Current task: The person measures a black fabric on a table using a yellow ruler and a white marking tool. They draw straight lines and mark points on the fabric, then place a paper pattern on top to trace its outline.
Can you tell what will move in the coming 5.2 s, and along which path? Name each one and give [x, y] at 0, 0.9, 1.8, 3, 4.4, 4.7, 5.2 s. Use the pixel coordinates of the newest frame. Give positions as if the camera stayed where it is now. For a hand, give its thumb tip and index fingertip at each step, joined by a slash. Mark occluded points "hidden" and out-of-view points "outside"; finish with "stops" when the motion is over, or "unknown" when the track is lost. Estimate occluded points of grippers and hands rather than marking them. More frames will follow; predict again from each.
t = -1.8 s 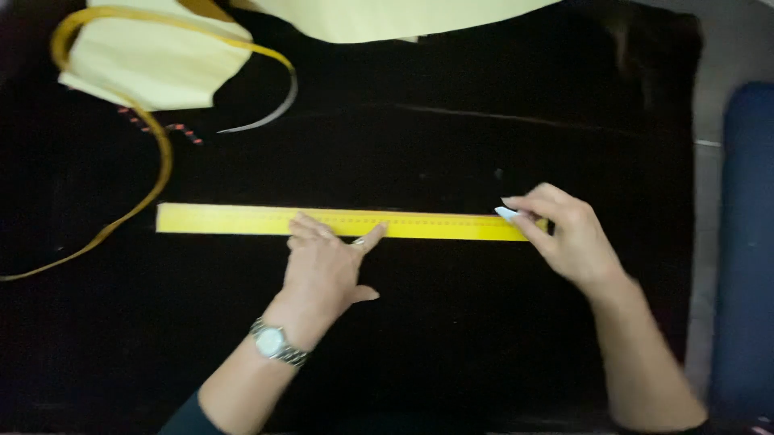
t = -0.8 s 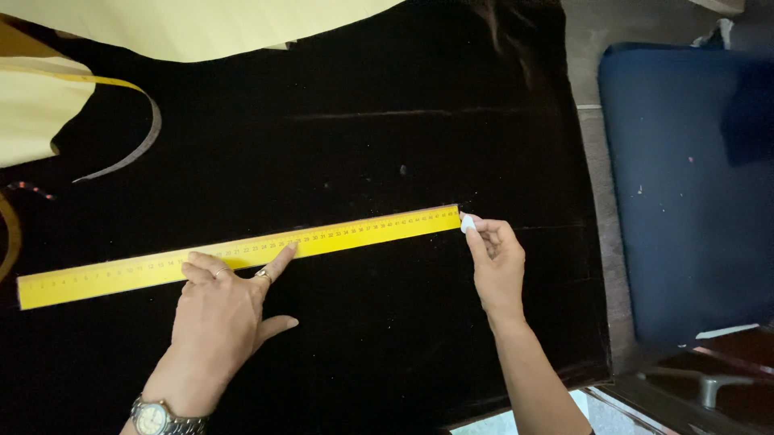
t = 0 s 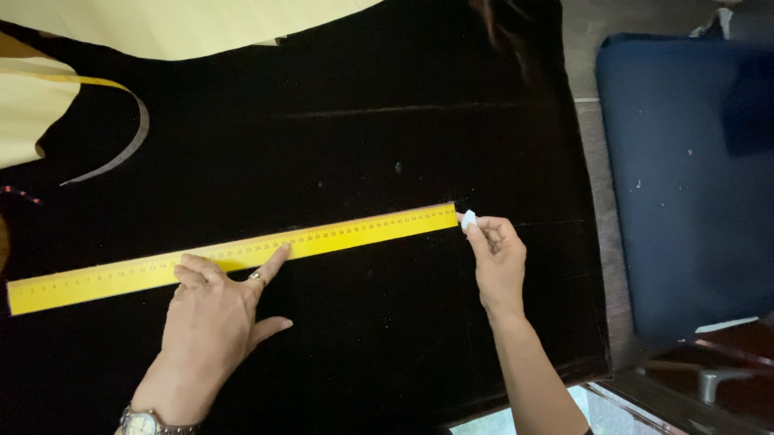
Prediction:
white tailor's chalk: [468, 220] [422, 235] [345, 222] [445, 219] [386, 211] [388, 211] [432, 202]
left hand: [289, 327]/[283, 242] [296, 318]/[284, 252] [378, 308]/[362, 242] [372, 309]/[372, 238] [406, 273]/[407, 253] [404, 269]/[407, 249] [405, 269]/[407, 242]
right hand: [467, 225]/[465, 222] [425, 240]/[424, 240] [356, 226]/[353, 223] [457, 220]/[453, 218] [396, 213]/[399, 212] [398, 212]/[397, 212] [442, 202]/[440, 205]

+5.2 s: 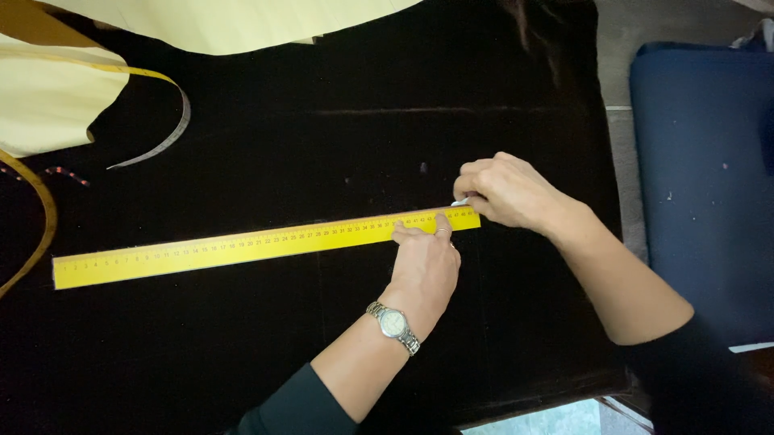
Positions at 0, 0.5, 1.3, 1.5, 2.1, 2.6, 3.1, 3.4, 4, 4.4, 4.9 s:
yellow ruler: [278, 242] [277, 239] [269, 253] [287, 306] [302, 334] stops
white tailor's chalk: [461, 202] [501, 206] [492, 274] [469, 301] [486, 224] [465, 180] [472, 174] stops
yellow measuring tape: [50, 224] [50, 224] [50, 224] [50, 224] [50, 224] [50, 224] [50, 224] [50, 224] [50, 224] [57, 202] outside
left hand: [430, 267]/[433, 241] [427, 269]/[432, 239] [260, 276]/[254, 267] [284, 320]/[269, 323] [261, 303]/[259, 286] [413, 227]/[428, 184] [409, 227]/[417, 177] [368, 206]/[368, 153] [303, 197]/[293, 144] [86, 224]/[55, 215] outside
right hand: [470, 203]/[469, 205] [511, 212]/[503, 204] [498, 278]/[497, 271] [473, 306]/[472, 303] [489, 231]/[480, 226] [469, 183]/[461, 183] [474, 177]/[470, 178] [474, 179]/[470, 181] [470, 182]/[464, 184] [474, 182]/[468, 193] [479, 178]/[468, 184]

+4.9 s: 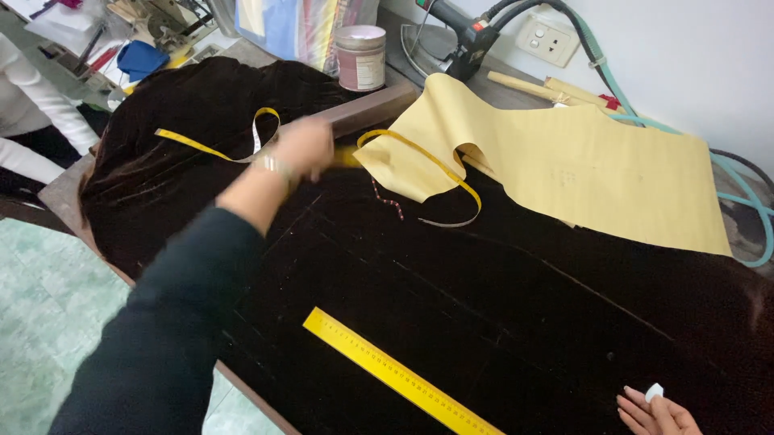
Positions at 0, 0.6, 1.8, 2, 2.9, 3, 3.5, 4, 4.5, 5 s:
white tailor's chalk: [654, 393] [657, 398] [657, 392] [658, 391] [656, 388] [662, 392] [713, 423] outside [674, 410] [663, 404]
yellow measuring tape: [339, 157] [340, 101] stops
left hand: [313, 163]/[316, 174] [428, 282]/[441, 244] [371, 217]/[368, 183] [391, 245]/[396, 210] [328, 191]/[313, 165] [339, 192]/[325, 164] [405, 262]/[420, 227] [414, 265]/[425, 230] [421, 271]/[430, 235] [444, 302]/[458, 263]
right hand: [663, 401]/[645, 399] [662, 403]/[641, 402] [659, 396]/[653, 397] [662, 397]/[648, 399] [658, 391]/[647, 391] [663, 393]/[651, 395] [716, 425]/[704, 423] outside [677, 411]/[672, 414] [669, 407]/[667, 407]

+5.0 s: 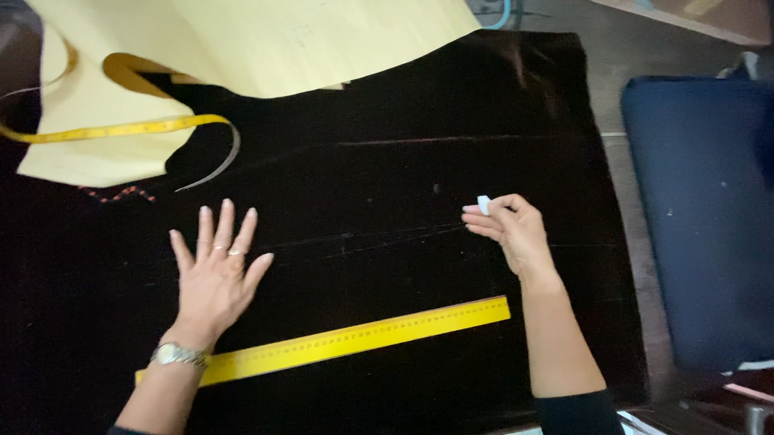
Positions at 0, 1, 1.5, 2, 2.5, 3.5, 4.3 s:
yellow ruler: [333, 344] [333, 344] [327, 335] [329, 329] [313, 342] [330, 352] [335, 377]
white tailor's chalk: [484, 204] [496, 235] [515, 279] [513, 280] [485, 286] [430, 374] [523, 289]
left hand: [269, 259]/[253, 213] [145, 321]/[106, 291] [135, 350]/[136, 352] [135, 373]/[134, 377] [219, 356]/[217, 348] [362, 432]/[368, 434] [144, 374]/[155, 369]
right hand: [487, 204]/[488, 204] [495, 237]/[494, 235] [515, 277]/[510, 274] [518, 282]/[515, 278] [489, 286]/[484, 281] [428, 374]/[427, 380] [526, 288]/[522, 284]

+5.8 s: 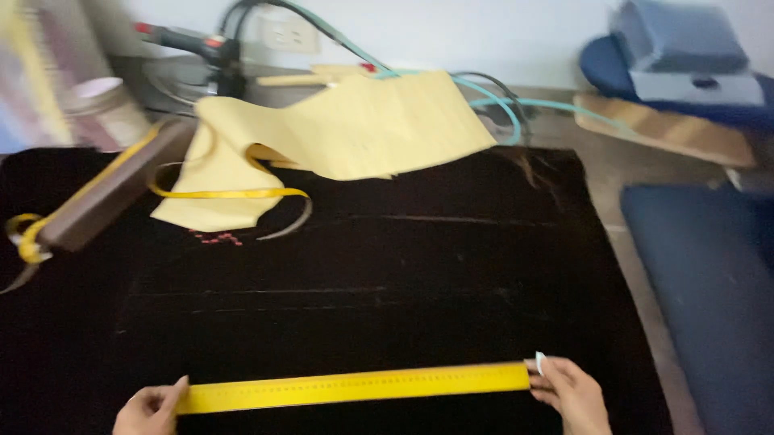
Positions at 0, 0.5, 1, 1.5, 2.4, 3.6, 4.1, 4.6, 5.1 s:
yellow ruler: [357, 387] [361, 370] stops
white tailor's chalk: [539, 361] [511, 345] [483, 329] [522, 273] [527, 300] [533, 313] [494, 350] [623, 330] [625, 373]
pale yellow paper pattern: [339, 133] [339, 133] [354, 130] [371, 246] [343, 318] [352, 300] [391, 297] [427, 320] [445, 383]
left hand: [186, 380]/[183, 398] [253, 267]/[241, 246] [295, 162]/[301, 134] [315, 304]/[336, 282] [270, 389]/[278, 374] [325, 278]/[330, 248] [390, 277]/[405, 248] [340, 403]/[358, 351] outside/[396, 429]

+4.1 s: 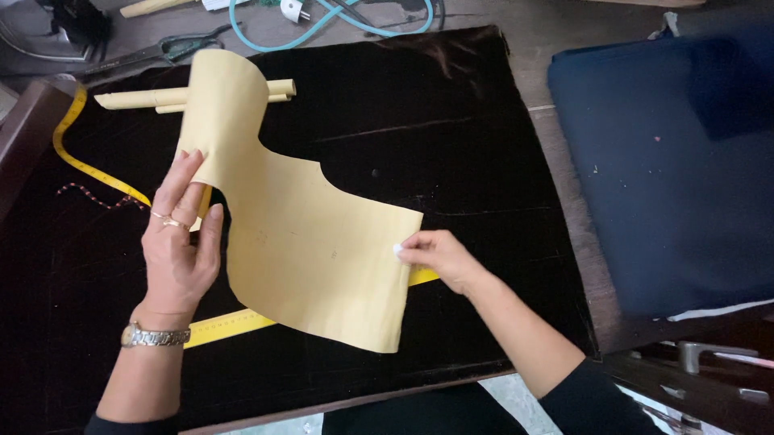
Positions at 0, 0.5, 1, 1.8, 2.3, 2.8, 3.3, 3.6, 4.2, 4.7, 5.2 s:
white tailor's chalk: [398, 250] [518, 206] [535, 244] [532, 252] [534, 251] [535, 249] [534, 251] [532, 258] [533, 251] stops
pale yellow paper pattern: [266, 224] [316, 236] [369, 284] [371, 282] [371, 283] [370, 282] [367, 281] [361, 283] [366, 281] stops
left hand: [214, 206]/[203, 174] [211, 328]/[209, 282] [324, 357]/[319, 335] [436, 236]/[422, 200] [432, 236]/[418, 203] [432, 236]/[419, 203] [432, 237]/[419, 202] [428, 243]/[416, 208] [432, 237]/[417, 202] stops
right hand: [397, 257]/[396, 254] [515, 210]/[516, 216] [536, 250]/[537, 251] [531, 256]/[533, 256] [535, 256]/[536, 253] [534, 254]/[536, 252] [534, 257]/[535, 257] [537, 265]/[538, 263] [534, 256]/[536, 259] stops

